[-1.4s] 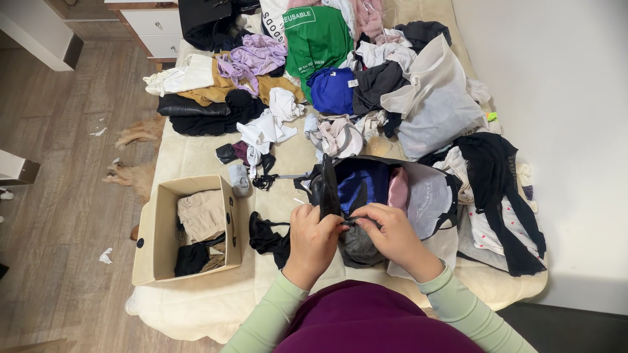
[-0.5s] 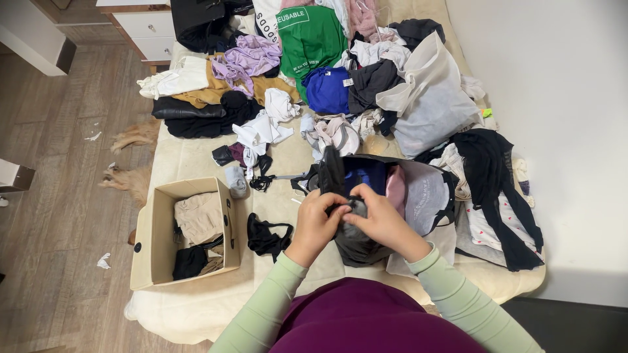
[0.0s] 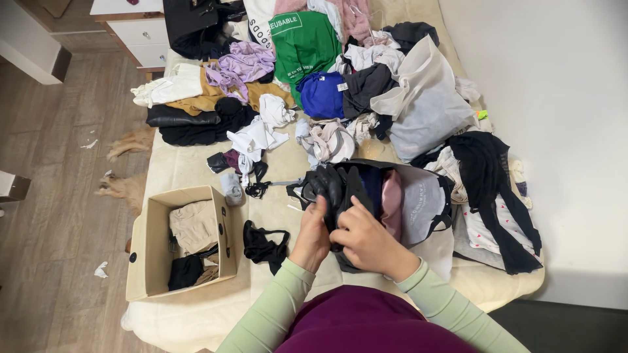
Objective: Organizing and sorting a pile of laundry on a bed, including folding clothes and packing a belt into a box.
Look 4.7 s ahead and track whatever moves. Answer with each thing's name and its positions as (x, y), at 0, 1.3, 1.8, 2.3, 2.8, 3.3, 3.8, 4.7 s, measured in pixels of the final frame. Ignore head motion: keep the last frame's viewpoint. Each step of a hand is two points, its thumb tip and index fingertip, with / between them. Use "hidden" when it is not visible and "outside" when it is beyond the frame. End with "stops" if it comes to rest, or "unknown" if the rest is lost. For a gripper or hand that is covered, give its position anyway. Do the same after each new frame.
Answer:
black leather belt: (332, 191) (386, 255) (376, 256) (368, 256) (368, 259) hidden hidden hidden
long white elastic band: (254, 138) (254, 138) (254, 138) (254, 138) (254, 138) (254, 138) (254, 138) (260, 126)
left hand: (323, 189)/(327, 199) (352, 250)/(352, 256) (343, 255)/(346, 269) (346, 259)/(349, 267) (348, 262)/(350, 270) (346, 269)/(346, 274) (251, 223)/(247, 194) (218, 207)/(200, 206)
right hand: (345, 240)/(335, 239) (369, 253)/(362, 247) (361, 271)/(351, 263) (390, 265)/(370, 251) (379, 258)/(369, 255) (360, 267)/(353, 268) (315, 153)/(314, 152) (259, 132)/(265, 134)

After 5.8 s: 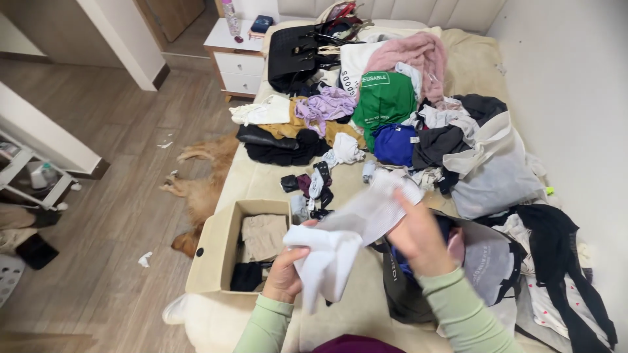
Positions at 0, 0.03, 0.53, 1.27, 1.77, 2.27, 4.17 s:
long white elastic band: (345, 230) (349, 226) (370, 221) (445, 202) (379, 149) (402, 144) (439, 142)
left hand: (308, 246)/(317, 227) (309, 247)/(318, 229) (372, 249)/(356, 189) (467, 148)/(490, 102) (401, 86)/(360, 97) (410, 62)/(415, 43) (401, 277)/(404, 250)

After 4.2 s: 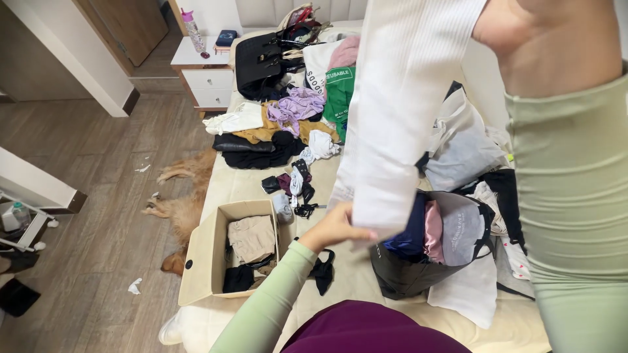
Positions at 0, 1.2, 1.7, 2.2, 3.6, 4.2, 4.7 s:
long white elastic band: (397, 118) (334, 201) (347, 201) (338, 204) (371, 204) (339, 218) (360, 177)
left hand: (378, 242)/(379, 218) (339, 195)/(346, 180) (344, 214)/(363, 213) (324, 175)/(342, 174) (354, 231)/(336, 245) (316, 193)/(334, 201) (315, 149)/(350, 155)
right hand: (461, 5)/outside (342, 190)/(336, 176) (355, 187)/(354, 177) (355, 231)/(355, 236) (405, 145)/(366, 163) (353, 177)/(347, 165) (333, 217)/(326, 197)

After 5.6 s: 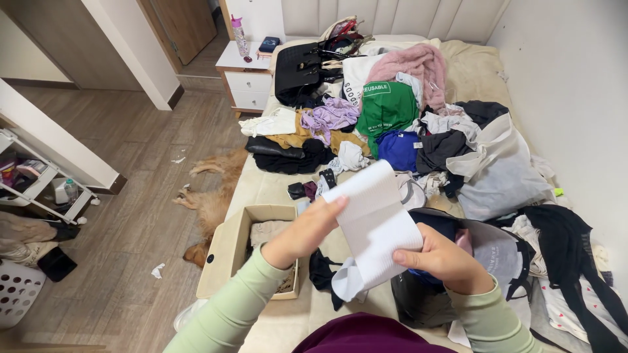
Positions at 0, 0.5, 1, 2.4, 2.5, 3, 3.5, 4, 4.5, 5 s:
long white elastic band: (376, 221) (403, 238) (375, 260) outside outside outside outside outside outside outside
left hand: (345, 198)/(366, 188) (382, 246)/(392, 221) (359, 226)/(374, 244) outside outside outside outside outside outside outside
right hand: (393, 257)/(377, 243) (434, 211)/(398, 211) (395, 190)/(393, 183) outside outside unknown

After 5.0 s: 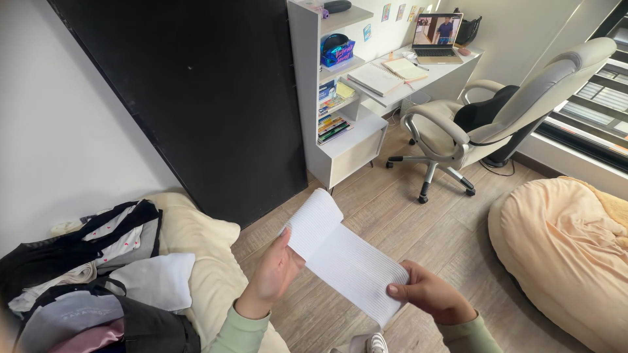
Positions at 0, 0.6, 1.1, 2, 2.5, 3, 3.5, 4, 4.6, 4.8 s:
long white elastic band: (336, 250) (370, 284) (353, 297) (347, 289) (352, 294) (355, 291) (358, 285) (364, 300) (339, 289) (348, 301)
left hand: (289, 228)/(320, 212) (332, 302)/(325, 294) (332, 286)/(351, 280) (342, 268)/(350, 272) (349, 267)/(366, 269) (337, 267)/(352, 275) (331, 265)/(343, 255) (362, 320)/(369, 318) (317, 274)/(332, 263) (346, 313)/(350, 297)
right hand: (388, 292)/(386, 294) (418, 274)/(375, 258) (387, 252)/(382, 264) (372, 272)/(348, 258) (348, 281)/(341, 274) (367, 300)/(362, 300) (392, 334)/(371, 321) (383, 252)/(368, 258) (360, 330)/(347, 327) (366, 320)/(357, 322)

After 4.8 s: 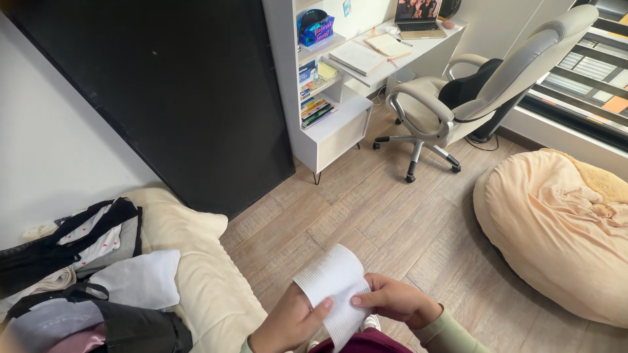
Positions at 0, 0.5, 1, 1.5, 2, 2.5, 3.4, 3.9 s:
long white elastic band: (334, 286) (329, 273) (341, 286) (339, 274) (289, 318) outside hidden hidden
black tote bag: (96, 325) (96, 325) (96, 325) (96, 325) (96, 325) (96, 325) outside outside
left hand: (331, 300)/(334, 282) (339, 295)/(341, 295) (352, 295)/(347, 299) (338, 272)/(337, 263) (284, 336)/(283, 347) outside outside outside
right hand: (352, 303)/(344, 305) (350, 296)/(335, 257) (350, 300)/(346, 296) (334, 270)/(326, 269) (287, 313)/(278, 311) outside/(157, 346) outside outside

